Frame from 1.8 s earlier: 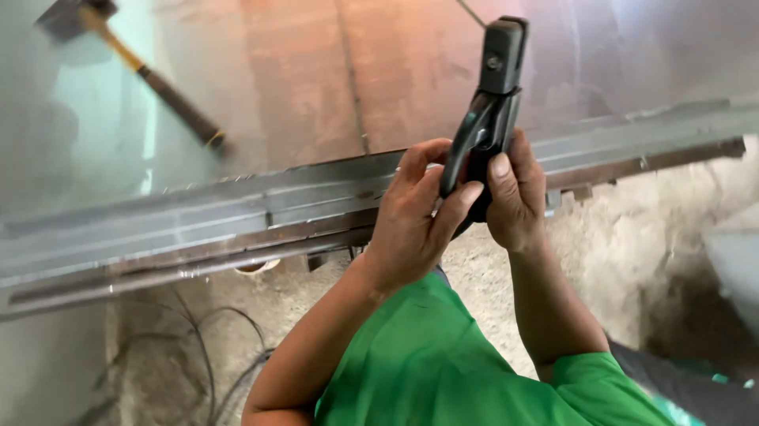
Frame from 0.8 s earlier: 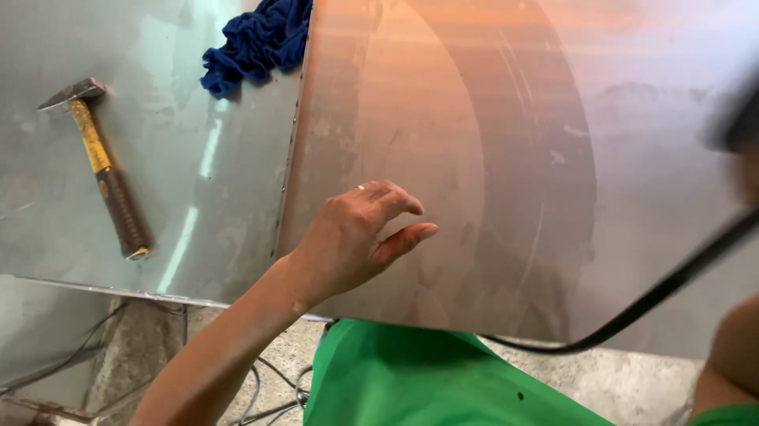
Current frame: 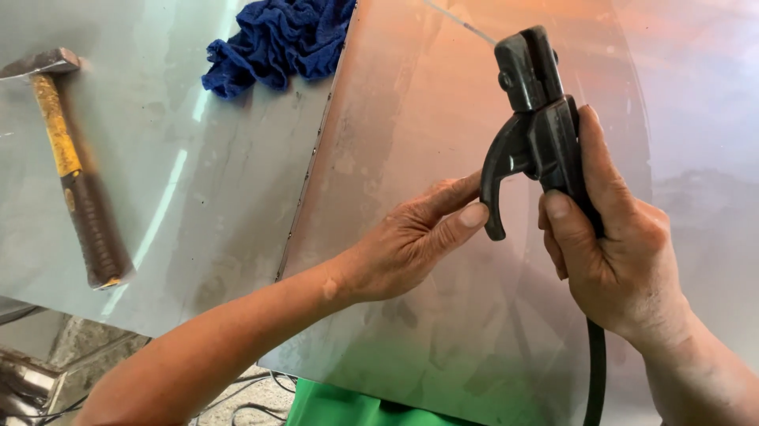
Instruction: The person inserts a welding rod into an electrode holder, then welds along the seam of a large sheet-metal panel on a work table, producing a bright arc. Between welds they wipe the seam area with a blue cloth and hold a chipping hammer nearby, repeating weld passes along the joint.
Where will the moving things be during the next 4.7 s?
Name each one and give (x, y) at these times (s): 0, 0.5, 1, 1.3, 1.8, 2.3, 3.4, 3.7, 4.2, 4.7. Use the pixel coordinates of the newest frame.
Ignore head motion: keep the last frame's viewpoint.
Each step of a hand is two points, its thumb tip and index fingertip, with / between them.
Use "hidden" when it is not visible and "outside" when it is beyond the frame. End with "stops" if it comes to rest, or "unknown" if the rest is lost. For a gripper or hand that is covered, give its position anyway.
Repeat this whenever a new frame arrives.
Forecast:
black electrode holder with welding rod: (551, 140) (550, 139) (548, 135) (550, 134) (549, 135) (551, 133) (573, 162) (567, 160) (588, 162) (566, 167)
left hand: (474, 212)/(506, 170) (479, 214)/(506, 169) (478, 210)/(505, 168) (481, 210)/(508, 167) (479, 211)/(508, 166) (481, 211)/(507, 164) (499, 244)/(523, 201) (499, 250)/(523, 199) (318, 35)/(313, 22) (294, 44)/(287, 40)
right hand: (558, 197)/(590, 112) (556, 196)/(584, 112) (556, 193)/(581, 110) (560, 191)/(583, 107) (559, 190)/(584, 107) (560, 191)/(584, 109) (581, 215)/(603, 131) (579, 216)/(598, 133) (598, 218)/(625, 130) (579, 220)/(597, 136)

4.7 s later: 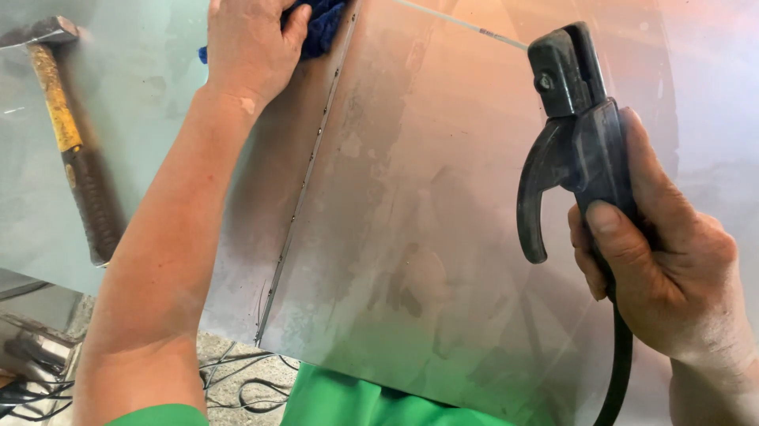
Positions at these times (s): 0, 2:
black electrode holder with welding rod: (592, 151) (612, 151)
left hand: (301, 14)/(294, 9) (319, 14)/outside
right hand: (603, 209)/(630, 117) (620, 213)/(646, 122)

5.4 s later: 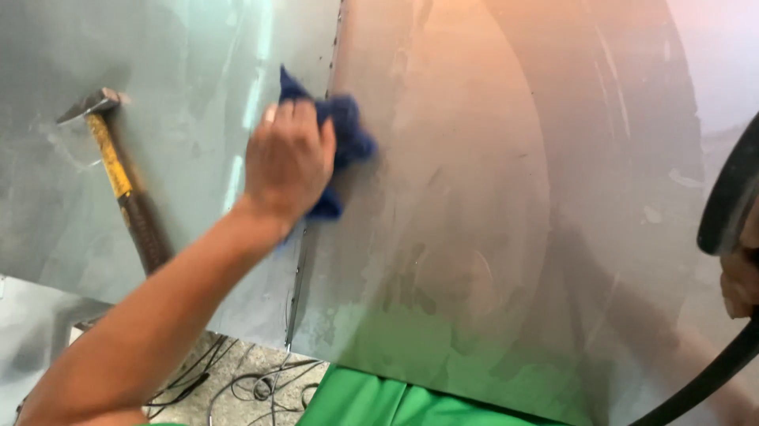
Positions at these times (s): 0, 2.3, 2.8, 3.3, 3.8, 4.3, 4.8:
blue cloth: (323, 142) hidden (279, 279) (282, 315) (264, 330) stops

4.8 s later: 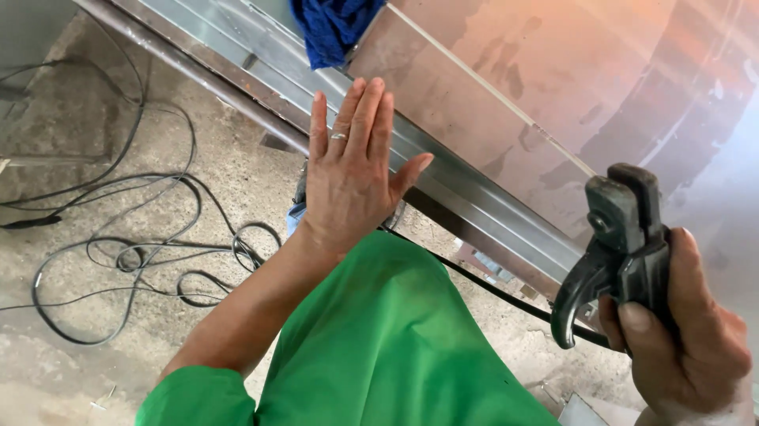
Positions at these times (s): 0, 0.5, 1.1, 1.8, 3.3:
black electrode holder with welding rod: (632, 270) (637, 258) (628, 257) (623, 256) (633, 231)
left hand: (430, 159)/(382, 90) (426, 159)/(382, 98) (531, 320)/(484, 176) (526, 318)/(482, 180) (530, 297)/(476, 179)
right hand: (636, 300)/(686, 234) (645, 291)/(694, 217) (640, 288)/(677, 218) (631, 289)/(664, 217) (629, 263)/(679, 193)

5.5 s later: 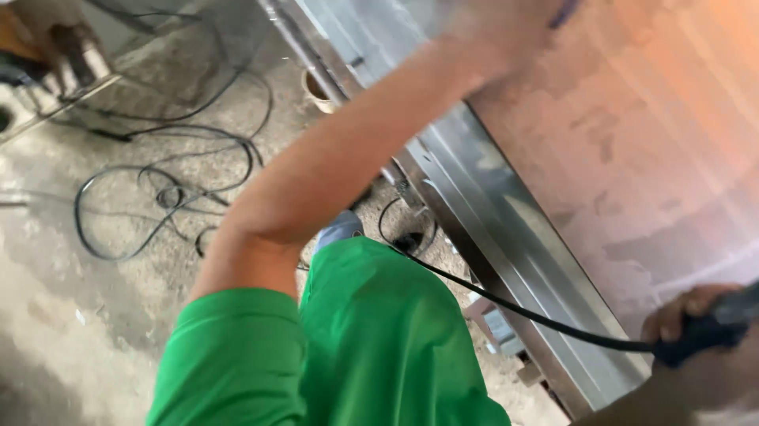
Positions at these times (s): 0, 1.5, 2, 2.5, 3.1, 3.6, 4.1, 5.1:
black electrode holder with welding rod: (726, 322) (698, 291) (728, 293) (728, 291) (695, 291) (677, 300) (662, 295) (717, 286)
blue cloth: (562, 14) (406, 113) (477, 81) (541, 53) (385, 104) (502, 29) (505, 36) (509, 62)
left hand: (557, 40)/(555, 11) (427, 58)/(407, 56) unknown
right hand: (755, 313)/(692, 314) (703, 318)/(714, 297) (697, 308)/outside (693, 306)/outside (733, 313)/(677, 295) (723, 297)/(684, 296) (709, 302)/(677, 292) (697, 300)/outside

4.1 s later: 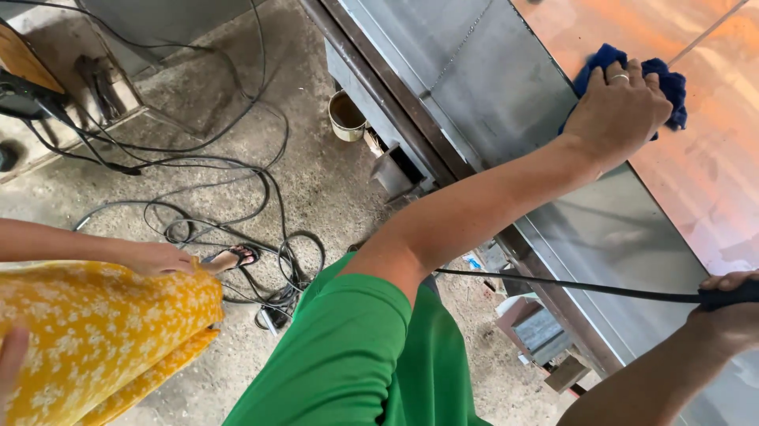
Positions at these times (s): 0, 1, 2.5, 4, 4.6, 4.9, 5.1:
black electrode holder with welding rod: (733, 293) outside outside (751, 320) outside outside outside
blue cloth: (632, 88) (636, 109) (685, 109) outside (599, 93) (615, 53) (649, 1)
left hand: (641, 104)/(638, 78) (619, 120)/(635, 92) (680, 76)/(739, 54) outside (569, 113)/(611, 102) (611, 62)/(648, 39) (655, 22)/outside
right hand: outside/(747, 290) outside outside (752, 324)/outside outside outside outside

